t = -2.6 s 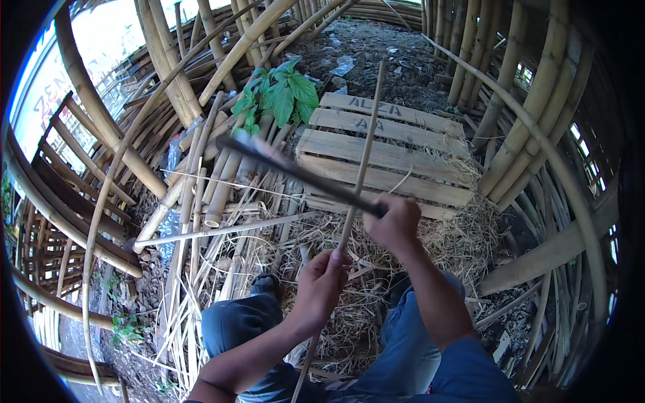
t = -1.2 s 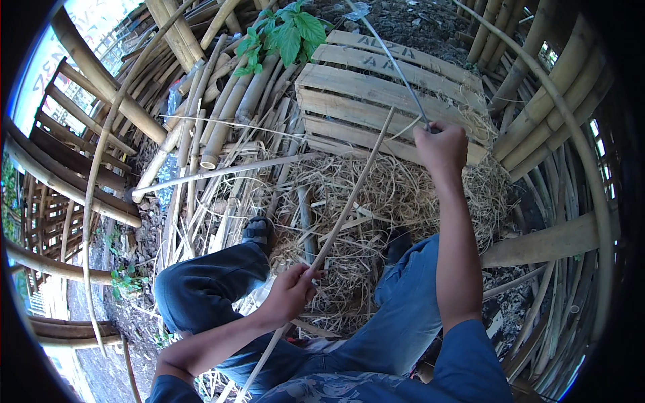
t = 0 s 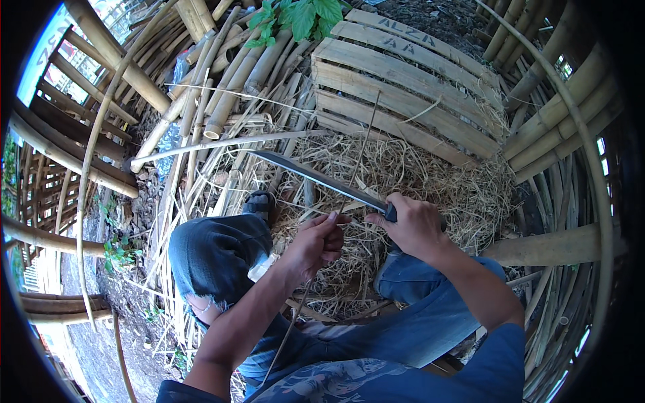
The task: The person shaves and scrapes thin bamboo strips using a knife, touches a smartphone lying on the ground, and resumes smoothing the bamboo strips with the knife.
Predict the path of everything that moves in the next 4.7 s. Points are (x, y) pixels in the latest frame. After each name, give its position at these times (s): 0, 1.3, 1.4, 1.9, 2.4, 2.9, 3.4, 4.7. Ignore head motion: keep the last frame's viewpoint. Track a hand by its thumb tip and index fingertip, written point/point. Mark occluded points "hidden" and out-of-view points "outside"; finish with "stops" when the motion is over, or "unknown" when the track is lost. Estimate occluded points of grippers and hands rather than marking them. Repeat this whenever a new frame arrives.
long machete knife with black handle: (348, 190) (386, 161) (378, 176) (408, 147) (418, 149) (422, 145) (434, 140) (420, 164)
thin bamboo strip: (328, 240) (338, 230) (337, 231) (334, 232) (332, 229) stops
left hand: (334, 214)/(347, 220) (340, 212)/(346, 228) (339, 212)/(345, 228) (338, 211)/(343, 225) (337, 209)/(342, 224) (338, 208)/(343, 222) (339, 208)/(343, 221) (340, 202)/(343, 216)
right hand: (369, 219)/(393, 207) (416, 184)/(428, 180) (414, 187)/(425, 183) (434, 172)/(444, 167) (444, 169)/(454, 166) (444, 165)/(454, 161) (448, 157)/(458, 156) (446, 180)/(455, 178)

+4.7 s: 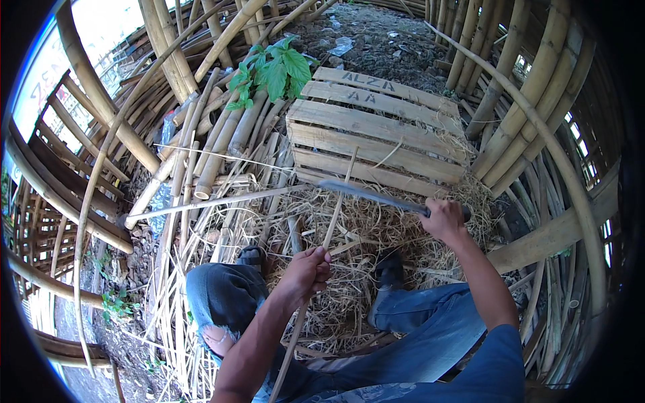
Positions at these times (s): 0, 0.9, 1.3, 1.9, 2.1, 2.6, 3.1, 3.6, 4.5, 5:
long machete knife with black handle: (393, 201) (398, 192) (392, 202) (398, 201) (395, 200) (395, 200) (394, 204) (382, 200) (387, 200) (400, 186)

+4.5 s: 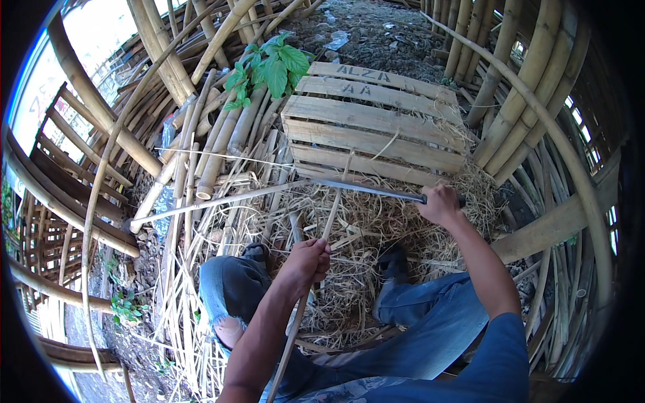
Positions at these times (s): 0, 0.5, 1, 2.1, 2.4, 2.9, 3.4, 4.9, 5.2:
long machete knife with black handle: (388, 192) (401, 177) (404, 176) (401, 175) (402, 167) (386, 185) (402, 166) (387, 176) (390, 180)
right hand: (418, 200)/(427, 198) (422, 195)/(433, 193) (421, 198)/(433, 192) (420, 189)/(432, 187) (421, 185)/(433, 184) (412, 201)/(423, 197) (422, 183)/(434, 184) (411, 193)/(424, 192) (413, 192)/(425, 190)

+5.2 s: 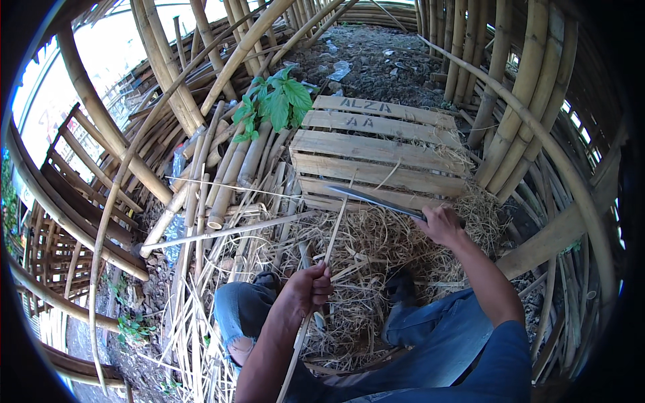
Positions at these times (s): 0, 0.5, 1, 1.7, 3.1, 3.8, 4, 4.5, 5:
long machete knife with black handle: (395, 208) (404, 197) (371, 249) (301, 263) (322, 278) (265, 293) (303, 276) (300, 244) (319, 200)
thin bamboo strip: (321, 280) (323, 287) (307, 261) (332, 271) (319, 282) (285, 292) (300, 298) (311, 270) (302, 273)
left hand: (324, 262)/(328, 273) (325, 270)/(329, 281) (305, 265)/(303, 258) (336, 290)/(338, 282) (318, 284)/(329, 289) (292, 269)/(304, 277) (309, 275)/(318, 282) (305, 254)/(320, 263) (294, 257)/(307, 270)
right hand: (417, 217)/(429, 214) (418, 210)/(429, 208) (363, 250)/(378, 234) (332, 323)/(362, 289) (455, 340)/(464, 352) (288, 323)/(297, 264) (304, 317)/(315, 294) (312, 302)/(320, 282) (309, 253)/(317, 255)

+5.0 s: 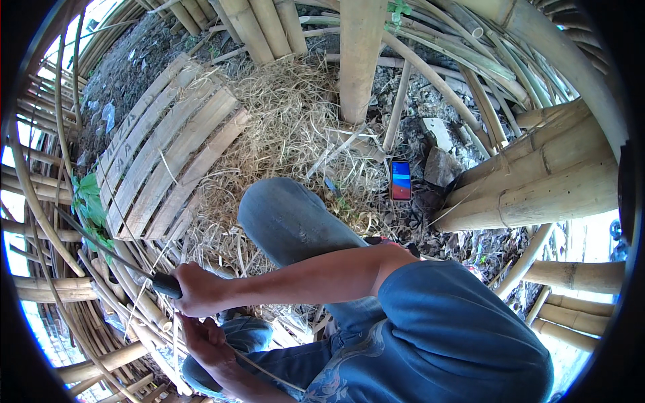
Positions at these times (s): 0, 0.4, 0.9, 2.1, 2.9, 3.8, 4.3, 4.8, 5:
long machete knife with black handle: (136, 269) (124, 265) (139, 281) (179, 324) (134, 158) (180, 362) (175, 342) (132, 135) (119, 267)
thin bamboo strip: (192, 317) (176, 315) (214, 350) (197, 330) outside (176, 346) (172, 343) (214, 364) (191, 362)
left hand: (174, 316)/(190, 312) (189, 323)/(193, 321) (185, 330)/(194, 329) (198, 336)/(213, 337) outside (187, 357)/(212, 361) (181, 358)/(208, 366) (239, 396)/(261, 402) (213, 382)/(237, 385)
right hand: (177, 302)/(183, 295) (162, 301)/(167, 289) (160, 303)/(179, 282) (178, 272)/(190, 270) (188, 155)/(198, 170) (169, 283)/(177, 284) (167, 260)/(175, 261) (205, 145)/(207, 164) (172, 218)/(185, 231)

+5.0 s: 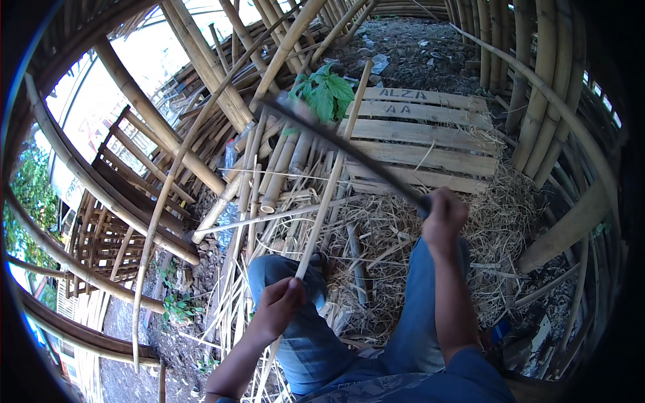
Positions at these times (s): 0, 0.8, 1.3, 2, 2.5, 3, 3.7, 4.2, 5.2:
long machete knife with black handle: (363, 159) (321, 239) (384, 165) (419, 122) (296, 250) (314, 237) (459, 132) (299, 240) (332, 199)
thin bamboo strip: (307, 254) (331, 256) (297, 296) (270, 286) (310, 259) (316, 260) (263, 300) (318, 275) (296, 275)
left hand: (298, 281)/(303, 301) (311, 287)/(317, 313) (274, 330)/(279, 355) (259, 322)/(266, 337) (307, 279)/(305, 294) (308, 287)/(306, 308) (252, 340)/(258, 357) (305, 311)/(305, 328) (283, 306)/(290, 327)
right hand: (437, 192)/(430, 206) (404, 212)/(404, 216) (450, 184)/(444, 191) (460, 183)/(449, 191) (369, 228)/(374, 239) (400, 213)/(400, 222) (483, 185)/(472, 190) (382, 220)/(384, 234) (418, 204)/(414, 217)

